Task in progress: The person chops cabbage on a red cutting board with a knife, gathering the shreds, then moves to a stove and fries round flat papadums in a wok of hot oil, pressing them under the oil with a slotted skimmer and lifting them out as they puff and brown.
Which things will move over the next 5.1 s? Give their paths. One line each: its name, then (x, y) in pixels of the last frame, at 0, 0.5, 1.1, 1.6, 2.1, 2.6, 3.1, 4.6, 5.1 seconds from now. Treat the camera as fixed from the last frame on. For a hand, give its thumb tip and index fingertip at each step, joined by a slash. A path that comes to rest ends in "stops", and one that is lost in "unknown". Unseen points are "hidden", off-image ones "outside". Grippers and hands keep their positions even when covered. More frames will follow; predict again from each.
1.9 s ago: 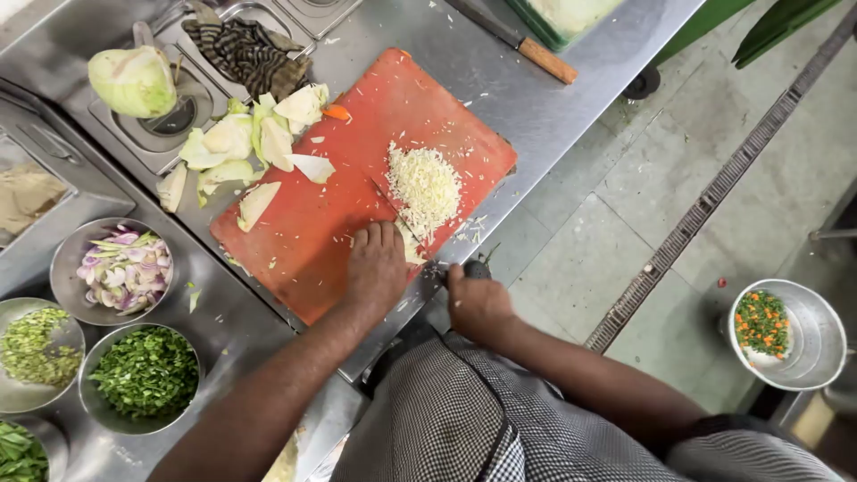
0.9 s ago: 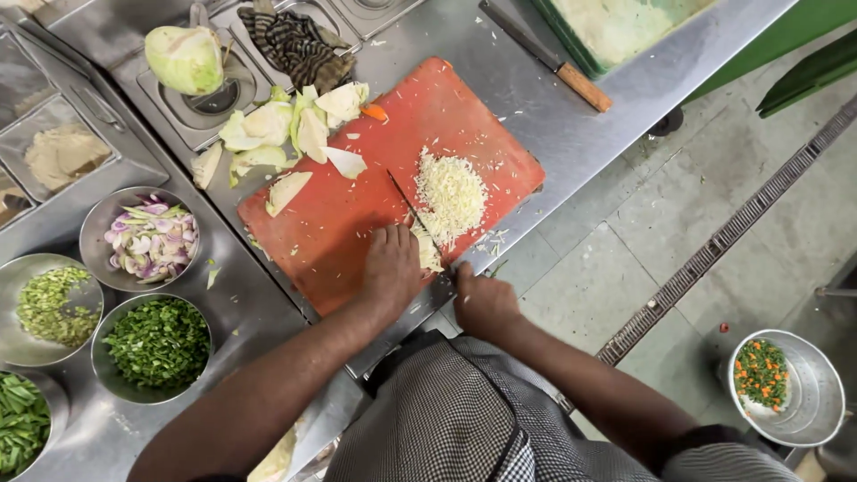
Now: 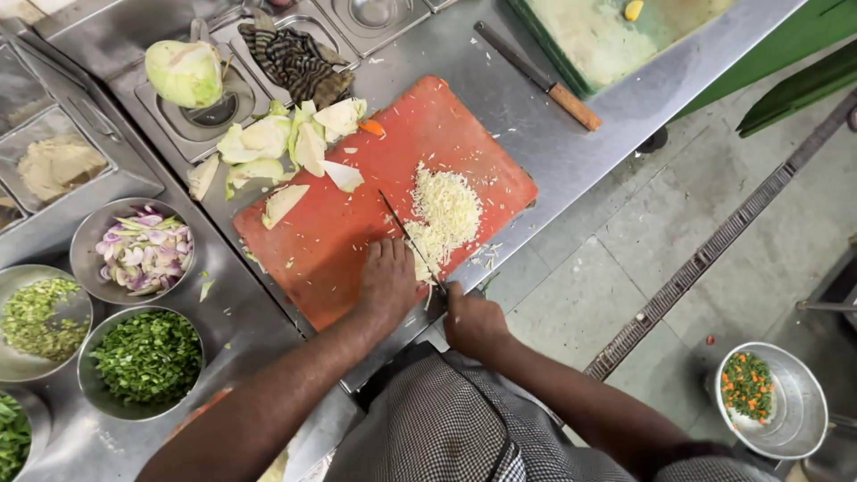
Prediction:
long black-handled knife: (415, 248) (458, 197) (490, 188) (474, 194) (454, 218) (443, 233) (427, 247) (452, 201) (436, 226)
left hand: (425, 287)/(396, 250) (443, 274)/(417, 231) (407, 222)/(411, 224) (445, 288)/(409, 227) (430, 274)/(409, 228) (439, 270)/(410, 221) (421, 267)/(411, 259) (428, 244)/(397, 221) (433, 267)/(405, 226)
right hand: (452, 317)/(459, 299) (486, 281)/(491, 264) (504, 277)/(516, 266) (493, 286)/(506, 272) (478, 297)/(487, 281) (468, 300)/(479, 284) (458, 314)/(472, 291) (480, 281)/(490, 248) (468, 303)/(475, 275)

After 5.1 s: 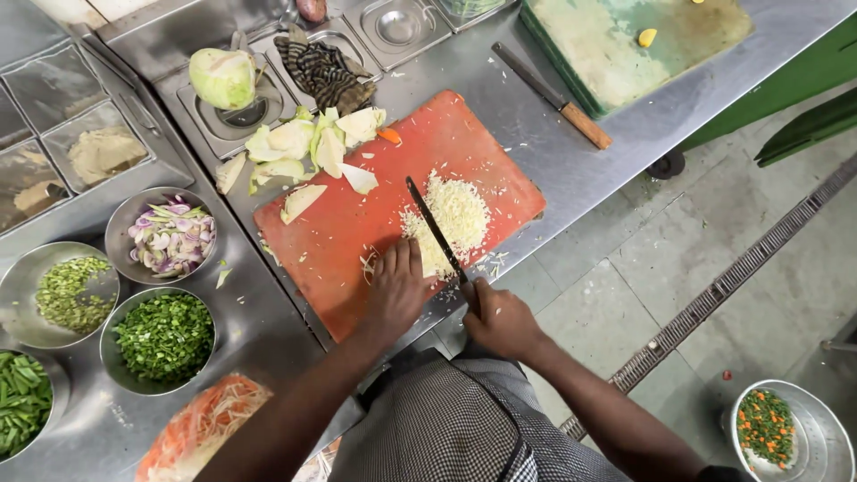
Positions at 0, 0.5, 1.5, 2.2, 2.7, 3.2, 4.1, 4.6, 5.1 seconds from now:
long black-handled knife: (441, 240) (436, 265) (433, 244) (424, 251) (429, 265) (447, 218) (441, 246) (439, 254) (425, 236)
bunch of shredded cabbage: (423, 254) (426, 261) (421, 261) (425, 257) (425, 256) (427, 256) (451, 258) (445, 255) (445, 252)
left hand: (437, 279)/(412, 238) (425, 283)/(415, 270) (424, 289)/(417, 269) (427, 282)/(417, 275) (426, 284)/(416, 277) (433, 263)/(395, 220) (440, 275)/(430, 264) (434, 272)/(429, 270) (441, 273)/(435, 270)
right hand: (469, 315)/(478, 289) (475, 326)/(481, 310) (472, 307)/(481, 290) (467, 318)/(472, 296) (468, 329)/(475, 306) (485, 289)/(490, 265) (497, 305)/(493, 276) (495, 308)/(487, 276) (480, 289)/(483, 274)

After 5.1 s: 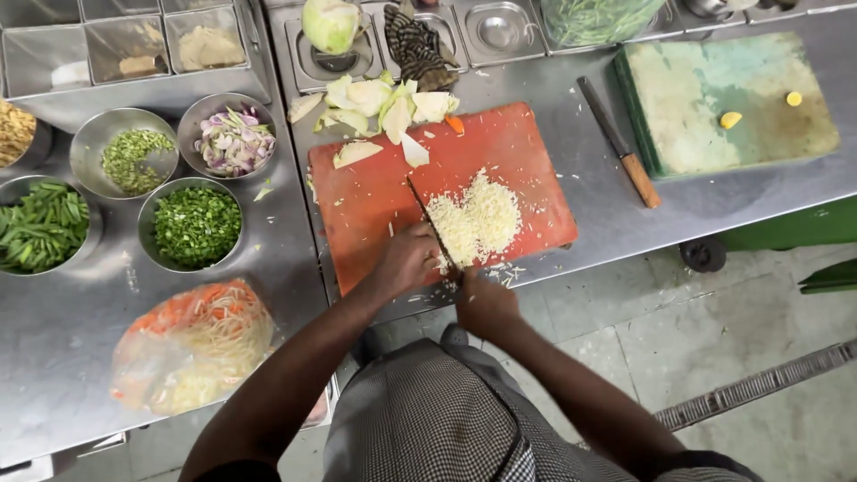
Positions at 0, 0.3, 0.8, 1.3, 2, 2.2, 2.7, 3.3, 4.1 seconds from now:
long black-handled knife: (434, 229) (441, 245) (433, 235) (457, 204) (438, 247) (436, 253) (434, 255) (533, 161) (485, 221)
left hand: (435, 266)/(431, 261) (434, 261)/(427, 255) (430, 262)/(428, 256) (430, 214)/(428, 210) (427, 266)/(424, 256) (428, 268)/(425, 262) (427, 267)/(424, 264) (511, 302)/(527, 281) (438, 325)/(447, 297)
right hand: (467, 296)/(475, 283) (476, 311)/(475, 282) (468, 307)/(474, 275) (478, 271)/(492, 259) (474, 318)/(482, 294) (471, 320)/(479, 302) (466, 323)/(476, 300) (545, 254)/(558, 254) (517, 302)/(523, 293)

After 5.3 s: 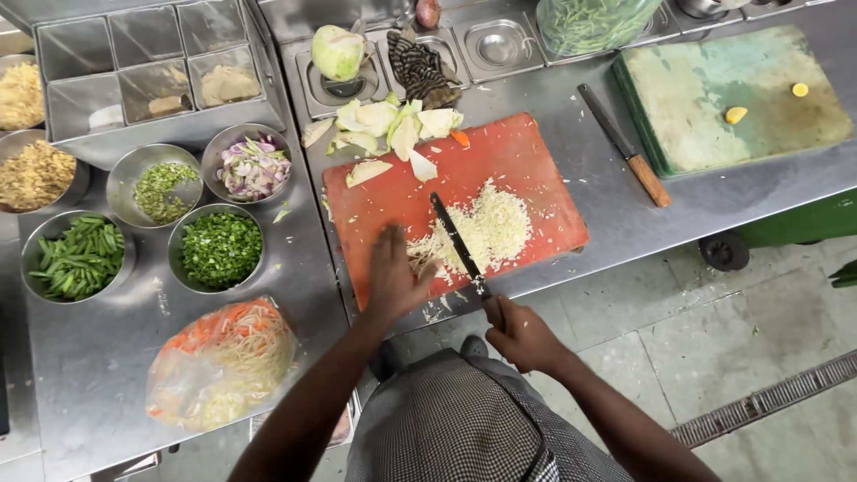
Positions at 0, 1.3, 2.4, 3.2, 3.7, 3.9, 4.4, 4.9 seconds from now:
long black-handled knife: (465, 256) (447, 258) (437, 260) (429, 261) (452, 227) (464, 227) (431, 259) (430, 262)
left hand: (435, 260)/(409, 228) (438, 274)/(439, 270) (431, 273)/(430, 272) (420, 278)/(432, 274) (425, 263)/(399, 238) (444, 261)/(438, 246) (422, 271)/(428, 267) (414, 266)/(426, 259)
right hand: (491, 332)/(502, 326) (476, 319)/(477, 294) (476, 328)/(483, 303) (472, 326)/(479, 305) (486, 298)/(493, 275) (495, 299)/(501, 279) (465, 323)/(474, 300) (460, 319)/(470, 309)

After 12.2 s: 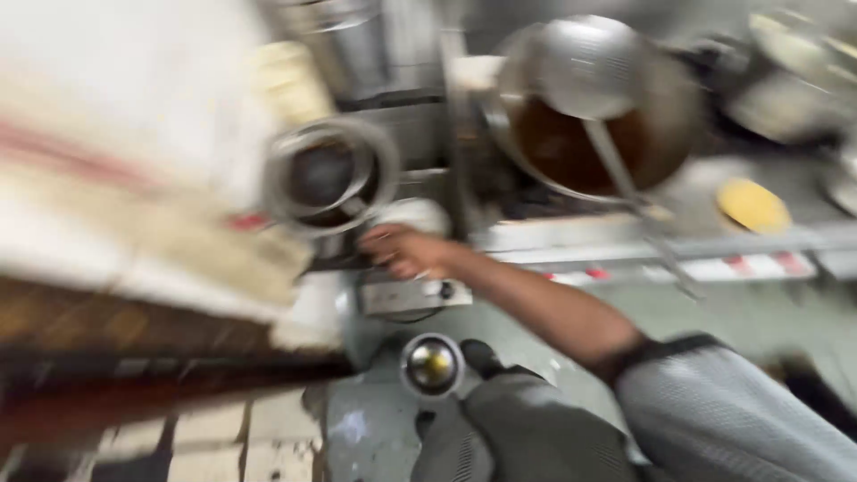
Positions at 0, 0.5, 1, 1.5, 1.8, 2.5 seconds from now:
round wire mesh strainer: (324, 175) (287, 160) (313, 82) outside (619, 17) (610, 51)
long slotted steel skimmer: (592, 100) (592, 100) (592, 100) (592, 100) (502, 75) (489, 75)
right hand: (378, 250)/(362, 244) (409, 214)/(390, 191) (416, 193)/(407, 186) (618, 119)/(631, 112) (660, 123)/(675, 121) (656, 129)/(667, 119)

